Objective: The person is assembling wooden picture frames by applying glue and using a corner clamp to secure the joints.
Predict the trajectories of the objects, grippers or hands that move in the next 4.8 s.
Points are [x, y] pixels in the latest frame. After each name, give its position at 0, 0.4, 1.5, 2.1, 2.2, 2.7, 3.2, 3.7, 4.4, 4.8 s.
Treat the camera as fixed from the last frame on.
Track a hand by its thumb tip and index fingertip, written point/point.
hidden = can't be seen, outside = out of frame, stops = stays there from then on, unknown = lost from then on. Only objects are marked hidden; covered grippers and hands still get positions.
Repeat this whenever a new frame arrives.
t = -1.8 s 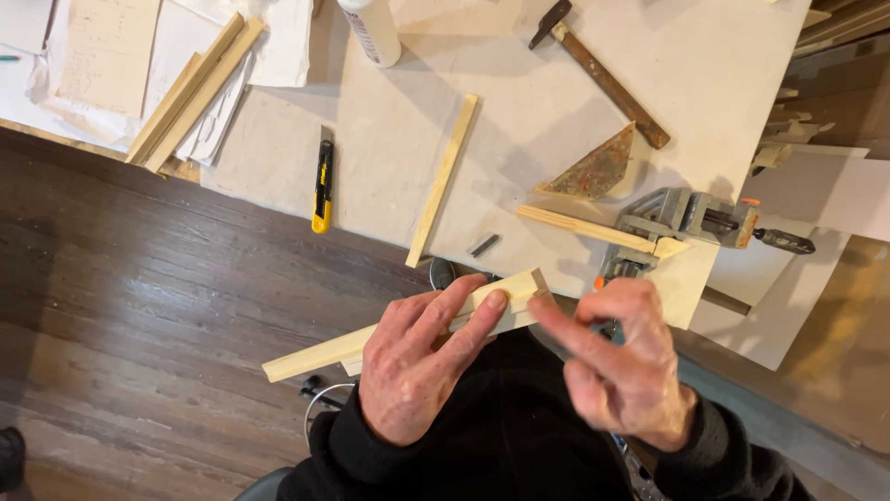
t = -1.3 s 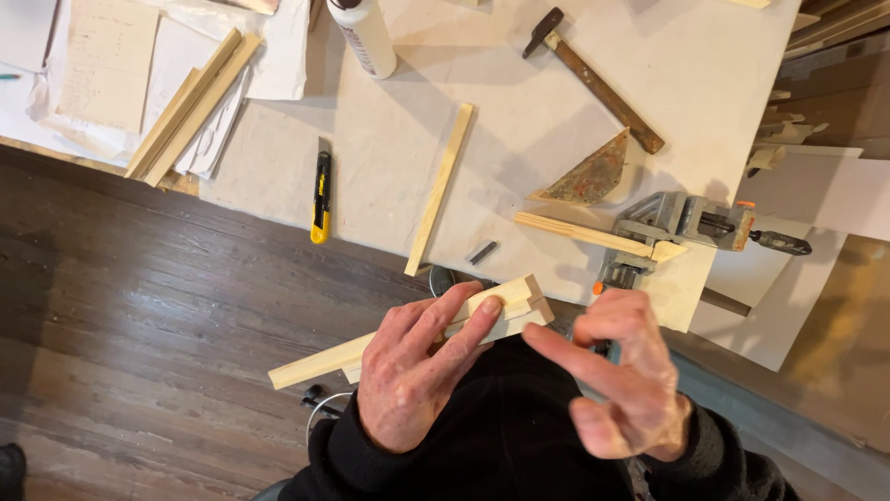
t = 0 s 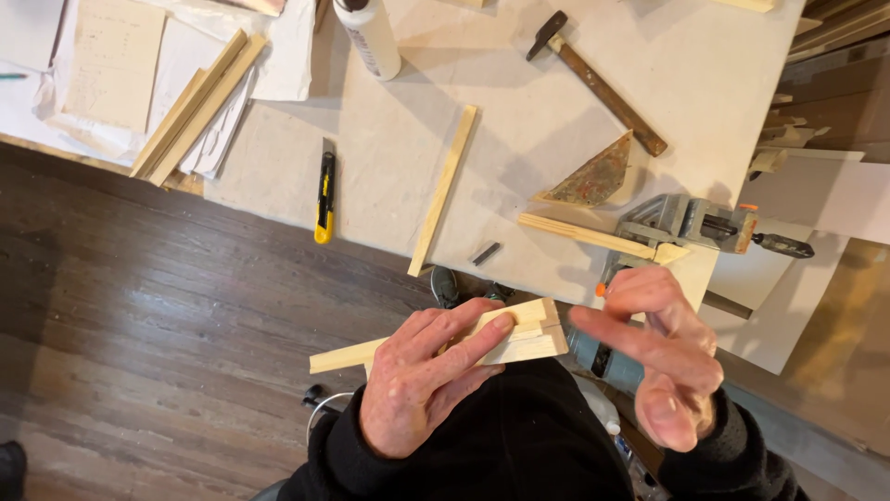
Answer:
long wooden frame strip: [431, 337] [431, 335] [425, 326] [439, 334] [443, 330] [638, 307] [771, 167] [745, 168] [753, 166] [752, 170]
short wooden frame strip: [473, 355] [473, 353] [462, 343] [466, 354] [480, 355] [658, 367] [642, 250] [630, 252] [635, 249] [639, 251]
left hand: [492, 374]/[503, 314] [490, 373]/[503, 312] [481, 353]/[489, 300] [494, 366]/[517, 326] [501, 371]/[546, 341] [675, 416]/[709, 405] [673, 264]/[694, 248] [666, 275]/[667, 249] [657, 270]/[679, 249] [622, 180]/[630, 156]
right hand: [652, 394]/[587, 311] [655, 416]/[582, 339] [647, 311]/[580, 306] [477, 330]/[472, 315] [479, 371]/[476, 340] [651, 334]/[622, 277] [761, 176]/[792, 144] [738, 167]/[773, 138] [737, 177]/[771, 145] [745, 190]/[763, 155]

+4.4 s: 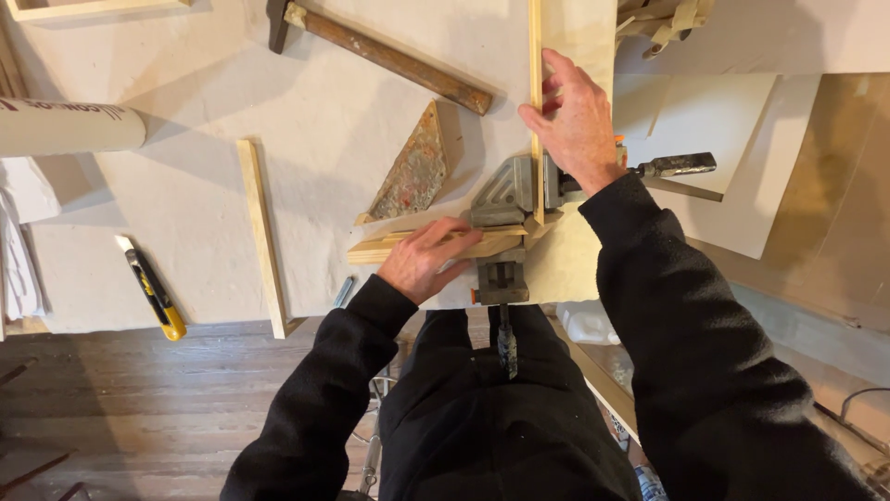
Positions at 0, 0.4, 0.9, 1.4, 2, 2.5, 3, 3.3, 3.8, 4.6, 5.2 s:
long wooden frame strip: [537, 86] [538, 91] [534, 91] [534, 90] [536, 87] [534, 87] [535, 86] [539, 82] [535, 91] [525, 97] [521, 101]
rusty triangular metal plate: [413, 170] [421, 162] [507, 186] [512, 192] [514, 185] [511, 187] [516, 185] [517, 179] [496, 194] [484, 199] [498, 183]
left hand: [466, 262]/[476, 232] [396, 175]/[392, 144] [482, 194]/[490, 158] [494, 196]/[502, 157] [495, 192]/[504, 152] [492, 192]/[501, 154] [494, 186]/[504, 149] [493, 184]/[500, 149] [408, 255]/[425, 222] [404, 259]/[418, 220] [400, 262]/[424, 243]
right hand: [524, 108]/[546, 50] [537, 121]/[545, 65] [540, 121]/[551, 59] [544, 117]/[553, 60] [546, 113]/[552, 67] [545, 115]/[550, 71] [547, 112]/[552, 67] [549, 111]/[555, 68] [502, 225]/[473, 165] [486, 222]/[463, 170] [524, 313]/[533, 301]

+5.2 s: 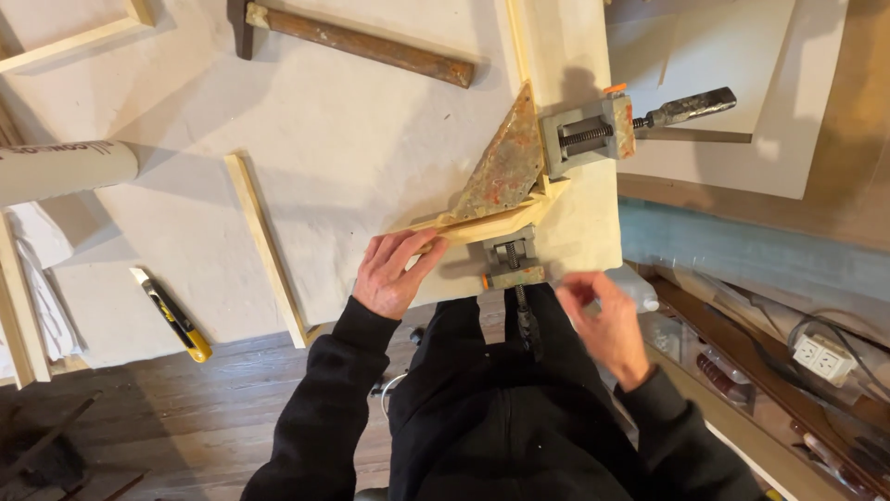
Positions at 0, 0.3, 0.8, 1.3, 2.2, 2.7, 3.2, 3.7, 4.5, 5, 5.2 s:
short wooden frame strip: [470, 230] [484, 227] [486, 232] [489, 231] [487, 228] [484, 227] [486, 229] [478, 231] [493, 227] [491, 218] [492, 219]
black clamp screw handle: [695, 106] [695, 106] [695, 106] [695, 106] [695, 106] [695, 106] [695, 106] [695, 106] [681, 117] [672, 124] [672, 125]
left hand: [420, 261]/[442, 238] [442, 261]/[464, 237] [499, 245]/[518, 231] [498, 251]/[517, 234] [501, 243]/[514, 230] [501, 244]/[513, 228] [503, 243]/[514, 229] [521, 246]/[532, 215] [535, 236]/[547, 198] [534, 227]/[548, 187] [533, 227]/[547, 189]
right hand: [558, 296]/[566, 281] [527, 329]/[541, 307] [519, 347]/[544, 322] [544, 333]/[519, 332] [540, 337]/[530, 328] [538, 326]/[511, 326] [539, 331]/[522, 325] [614, 240]/[600, 232] [525, 46]/[542, 24] [681, 138]/[686, 97] [677, 129]/[672, 99]

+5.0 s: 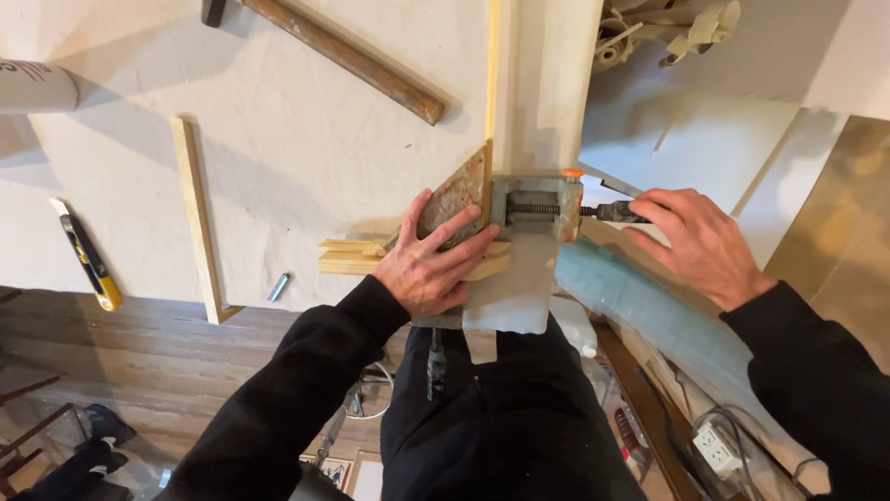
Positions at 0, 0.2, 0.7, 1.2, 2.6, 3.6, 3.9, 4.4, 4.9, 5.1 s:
short wooden frame strip: [413, 264] [414, 266] [414, 269] [411, 269] [408, 266] [438, 286] [436, 285] [415, 279] [393, 278] [393, 278]
black clamp screw handle: [633, 212] [635, 213] [632, 219] [627, 223] [616, 232] [609, 282] [609, 282] [609, 282] [609, 282] hidden
left hand: [461, 281]/[483, 247] [459, 281]/[482, 247] [461, 285]/[481, 250] [459, 285]/[478, 250] [454, 285]/[471, 253] [461, 294]/[480, 253] [464, 294]/[484, 254] [343, 262]/[359, 246] stops
right hand: [628, 236]/[641, 198] [627, 225]/[629, 194] [642, 228]/[644, 207] [623, 239]/[645, 200] [603, 225]/[629, 230] [426, 370]/[433, 380] [420, 351]/[493, 341] [409, 306]/[486, 291] [412, 305]/[457, 288] [413, 305]/[458, 288]

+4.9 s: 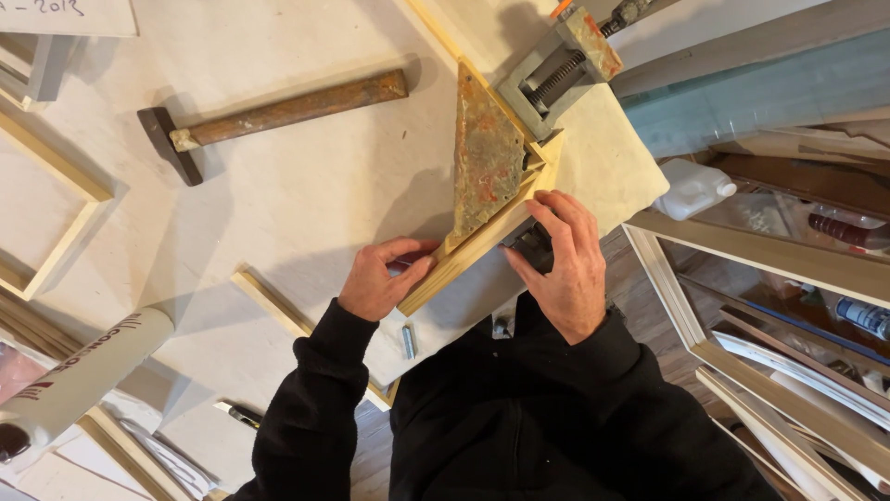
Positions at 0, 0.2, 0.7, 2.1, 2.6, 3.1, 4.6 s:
short wooden frame strip: [476, 244] [474, 244] [470, 244] [443, 248] stops
left hand: [428, 259]/[436, 244] [430, 258]/[437, 243] [433, 254]/[436, 239] [417, 261]/[420, 241] [418, 260]/[421, 245] [417, 259]/[420, 244] [504, 228]/[528, 184]
right hand: [509, 252]/[533, 201] [509, 251]/[534, 201] [507, 249]/[532, 199] [539, 202]/[561, 169] [532, 197]/[552, 169] [539, 181]/[553, 174] [544, 177]/[549, 174]

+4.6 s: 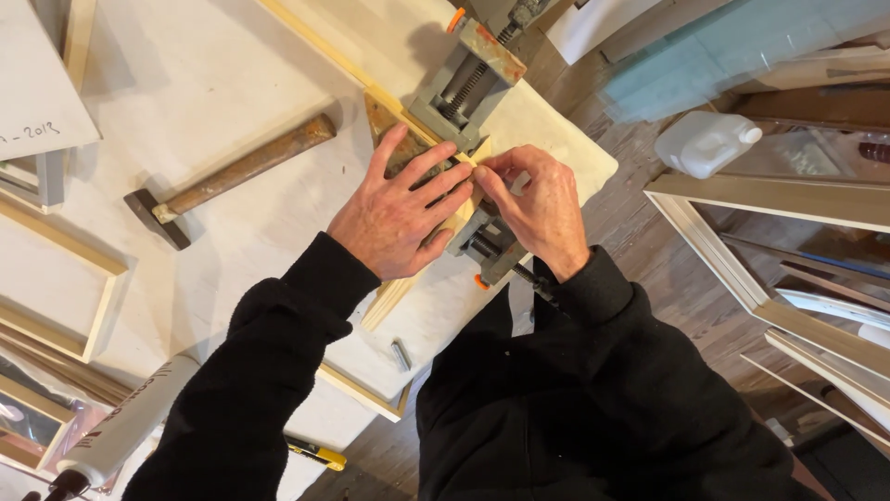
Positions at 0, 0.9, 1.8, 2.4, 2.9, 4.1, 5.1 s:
short wooden frame strip: [421, 252] [425, 252] [424, 248] [458, 242] [417, 261] stops
black clamp screw handle: [544, 289] [557, 290] [541, 286] [548, 293] [551, 301] [554, 312] hidden
black clamp screw handle: [528, 10] [528, 10] [528, 10] [528, 10] [559, 9] [483, 92] [483, 92]
small strip of metal nails: [400, 355] [400, 355] [400, 355] [400, 355] [400, 355] [397, 357] [509, 455]
left hand: [449, 231]/[464, 184] [450, 225]/[464, 179] [451, 230]/[464, 182] [463, 226]/[473, 182] [577, 283]/[576, 287] [407, 354]/[385, 356] [522, 459]/[515, 442]
right hand: [481, 173]/[488, 169] [565, 310]/[572, 281] [518, 286]/[547, 288] [534, 293]/[547, 287] [580, 44]/outside [509, 68]/[499, 39] [508, 460]/[501, 458]

